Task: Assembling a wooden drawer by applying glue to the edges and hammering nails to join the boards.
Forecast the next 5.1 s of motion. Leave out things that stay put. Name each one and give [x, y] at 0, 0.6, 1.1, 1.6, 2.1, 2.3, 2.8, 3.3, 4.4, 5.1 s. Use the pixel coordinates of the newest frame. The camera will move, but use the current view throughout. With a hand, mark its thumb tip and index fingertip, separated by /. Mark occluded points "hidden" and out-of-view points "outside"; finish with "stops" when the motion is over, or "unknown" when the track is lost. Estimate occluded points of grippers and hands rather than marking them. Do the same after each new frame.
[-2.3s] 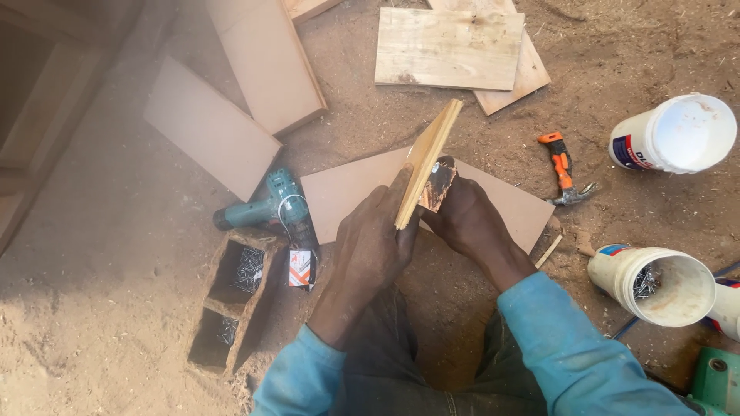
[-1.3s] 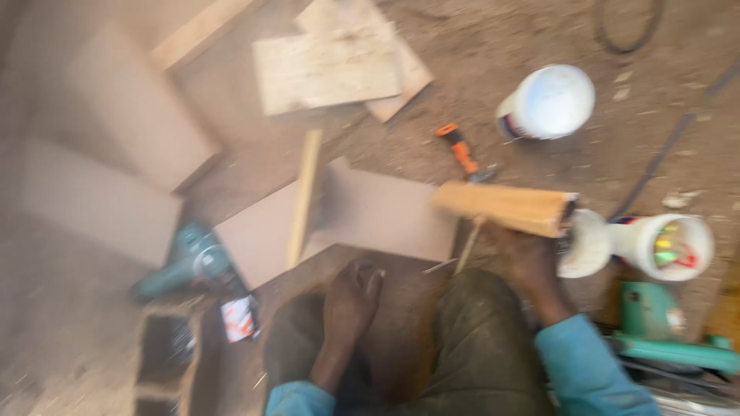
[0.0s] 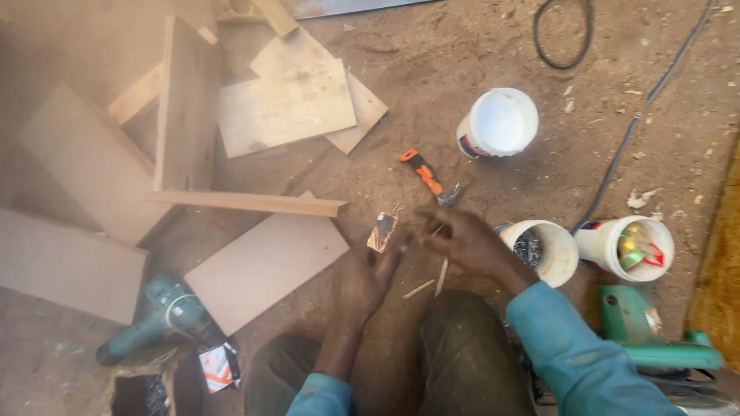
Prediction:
narrow wooden block: [383, 232] [378, 272] [357, 267] [353, 267] [360, 267] [357, 269] [349, 259] [346, 253] [386, 214] [388, 211]
thin wooden glue stick: [443, 275] [443, 275] [443, 275] [455, 253] [450, 257] [449, 257] [537, 147] [520, 127] [417, 218] [423, 210]
left hand: [404, 259]/[380, 263] [384, 283]/[366, 274] [366, 278]/[356, 267] [371, 271]/[352, 266] [372, 266]/[358, 269] [369, 264]/[356, 269] [366, 269]/[354, 257] [365, 263]/[354, 253] [390, 234]/[376, 210] [388, 237]/[374, 210]
right hand: [432, 242]/[425, 211] [586, 254]/[580, 248] [452, 267]/[456, 268] [452, 259]/[456, 264] [459, 262]/[449, 251] [468, 265]/[455, 248] [549, 156]/[551, 152] [544, 139]/[539, 136] [451, 259]/[441, 230] [455, 261]/[449, 231]

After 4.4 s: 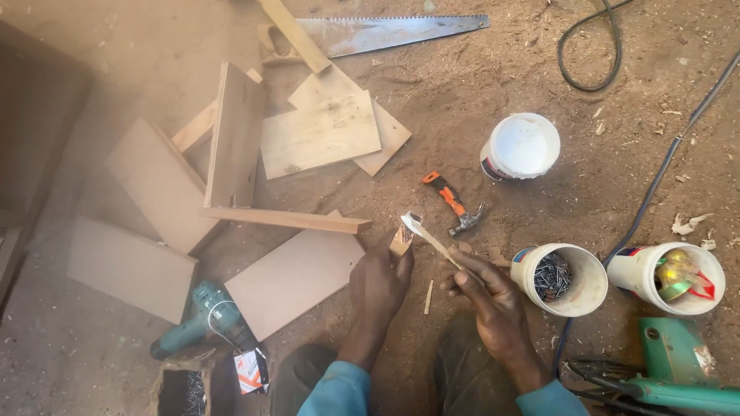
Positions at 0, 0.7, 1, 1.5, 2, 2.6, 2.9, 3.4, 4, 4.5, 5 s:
L-shaped wooden drawer assembly: [237, 179] [237, 179] [237, 179] [237, 179] [237, 179] [237, 179] [229, 176] [289, 172] [280, 191] [267, 193] [277, 193]
narrow wooden block: [404, 236] [406, 233] [408, 236] [396, 239] [389, 234] [431, 256] [431, 264] [447, 250] [411, 218] [402, 221] [394, 217]
thin wooden glue stick: [434, 242] [438, 234] [418, 235] [523, 167] [505, 160] stops
left hand: [406, 255]/[395, 232] [405, 259]/[393, 232] [404, 260]/[390, 233] [397, 260]/[388, 231] [395, 253]/[382, 257] [299, 261]/[288, 247] [265, 216]/[259, 215] [199, 141]/[204, 188] [264, 125]/[240, 151] [239, 119]/[221, 165] [244, 119]/[225, 170]
right hand: [463, 281]/[454, 252] [466, 283]/[461, 253] [464, 272]/[450, 250] [526, 192]/[526, 191] [499, 196]/[496, 196] [427, 270]/[432, 261] [419, 275]/[432, 256] [435, 248]/[441, 237] [388, 230]/[405, 208] [380, 224]/[390, 204] [375, 227]/[384, 204]

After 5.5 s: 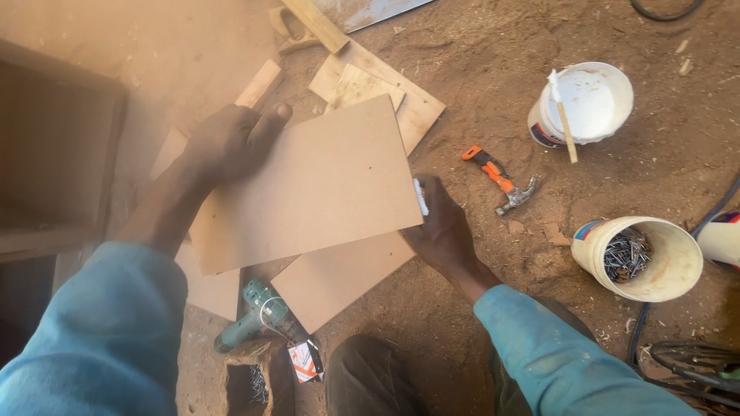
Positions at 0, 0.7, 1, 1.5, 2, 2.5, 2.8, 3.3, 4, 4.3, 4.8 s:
L-shaped wooden drawer assembly: [306, 185] [312, 189] [321, 186] [303, 171] [276, 176] [298, 183] [302, 182] [304, 182] [305, 180] [305, 178] [307, 174]
narrow wooden block: [420, 198] [424, 201] [427, 197] [425, 183] [447, 195] [420, 196] [420, 197] [423, 199] [427, 201] [427, 200] [431, 196]
left hand: [276, 98]/[260, 156] [283, 101]/[261, 161] [290, 100]/[275, 133] [398, 202]/[396, 220] [343, 213]/[354, 216] [371, 215]/[381, 217] [375, 215]/[386, 220] [381, 219]/[386, 220] [388, 217]/[390, 222] [389, 215]/[395, 217] [386, 212]/[396, 218]
right hand: [397, 215]/[411, 186] [414, 215]/[421, 179] [417, 214]/[422, 177] [418, 217]/[422, 164] [429, 198]/[451, 179] [413, 206]/[418, 174] [414, 208]/[421, 180] [415, 208]/[425, 178] [416, 209]/[426, 178] [419, 207]/[426, 179] [422, 203]/[428, 179]

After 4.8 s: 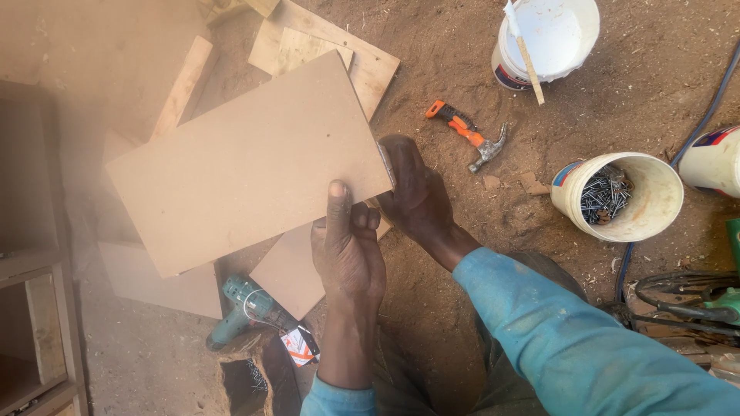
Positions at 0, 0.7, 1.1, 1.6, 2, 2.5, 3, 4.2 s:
L-shaped wooden drawer assembly: [251, 162] [248, 164] [248, 161] [251, 159] [250, 164] [245, 163] [245, 165] [237, 148]
left hand: [337, 191]/[352, 195] [336, 188]/[348, 189] [338, 188]/[351, 192] [337, 185]/[350, 192] [340, 185]/[351, 193] [338, 178]/[358, 201] [335, 183]/[352, 200] [354, 259]/[351, 214]
right hand: [380, 175]/[380, 147] [382, 175]/[377, 147] [383, 174]/[375, 145] [381, 175]/[377, 145] [378, 176]/[375, 146] [370, 182]/[371, 149] [365, 184]/[370, 151] [431, 263]/[426, 251]

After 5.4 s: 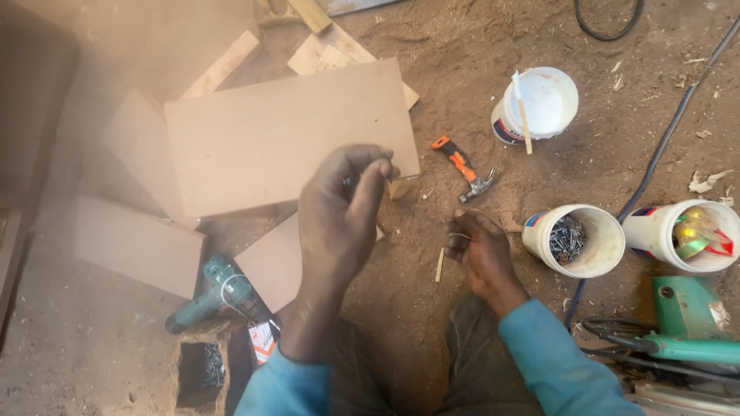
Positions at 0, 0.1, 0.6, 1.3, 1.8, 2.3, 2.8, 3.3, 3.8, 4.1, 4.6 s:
L-shaped wooden drawer assembly: [289, 139] [289, 139] [289, 139] [289, 139] [289, 139] [289, 139] [289, 139] [289, 139] [289, 139] [313, 155] [321, 163]
orange and black claw hammer: [464, 166] [464, 166] [464, 166] [469, 169] [474, 242] [538, 220] [488, 223] [470, 225] [502, 215] [548, 227] [578, 245]
handful of nails: [349, 184] [365, 176] [516, 271] [373, 158] hidden hidden hidden hidden hidden hidden hidden
single metal nail: [390, 169] [409, 167] [548, 262] [409, 147] [425, 150] [430, 168] [427, 170] [423, 174] [423, 186] stops
left hand: [389, 170]/[394, 163] [409, 165]/[410, 155] [550, 271]/[551, 264] [413, 144]/[417, 128] [423, 150]/[430, 147] [428, 172]/[434, 172] [426, 175]/[431, 173] [424, 181]/[431, 178] [415, 182]/[426, 184] [427, 212]/[428, 143] [430, 203]/[431, 141]
right hand: [462, 215]/[455, 218] [472, 213]/[468, 217] [517, 266]/[478, 245] [475, 166]/[456, 163] [468, 233]/[465, 231] [538, 260]/[555, 194] [491, 252]/[494, 208] [485, 252]/[488, 219] [498, 248]/[516, 193] [535, 268]/[553, 214] [545, 281]/[571, 231]

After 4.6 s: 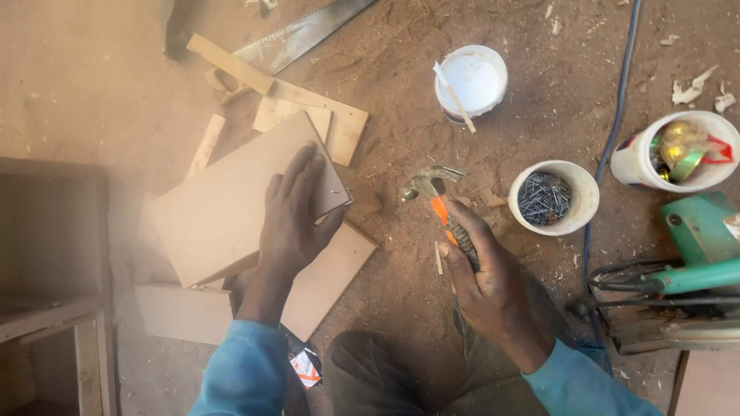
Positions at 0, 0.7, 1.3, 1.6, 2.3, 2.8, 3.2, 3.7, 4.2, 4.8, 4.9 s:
L-shaped wooden drawer assembly: [246, 200] [241, 197] [242, 197] [241, 193] [238, 192] [247, 208] [249, 218] stops
orange and black claw hammer: [444, 215] [328, 251] [327, 274] [254, 286] [348, 253] [351, 232] [393, 229] [416, 242] [415, 225] [422, 248] [415, 256]
handful of nails: hidden hidden hidden hidden hidden hidden hidden [395, 263] [413, 263] hidden hidden
left hand: [344, 209]/[319, 157] [337, 213]/[319, 162] [336, 214]/[322, 161] [337, 215]/[319, 162] [335, 212]/[322, 157] [332, 216]/[322, 163] [264, 183]/[284, 179] [400, 269]/[406, 250] [417, 276]/[421, 246] [423, 299]/[434, 289] [419, 304]/[427, 294]
right hand: [445, 254]/[450, 202] [395, 266]/[378, 219] [355, 258]/[348, 219] [368, 267]/[342, 257] [372, 248]/[368, 221] [388, 232]/[388, 191] [436, 259]/[440, 240] [440, 292]/[434, 288] [439, 290]/[438, 291] [452, 305]/[455, 308] [445, 306]/[450, 310]

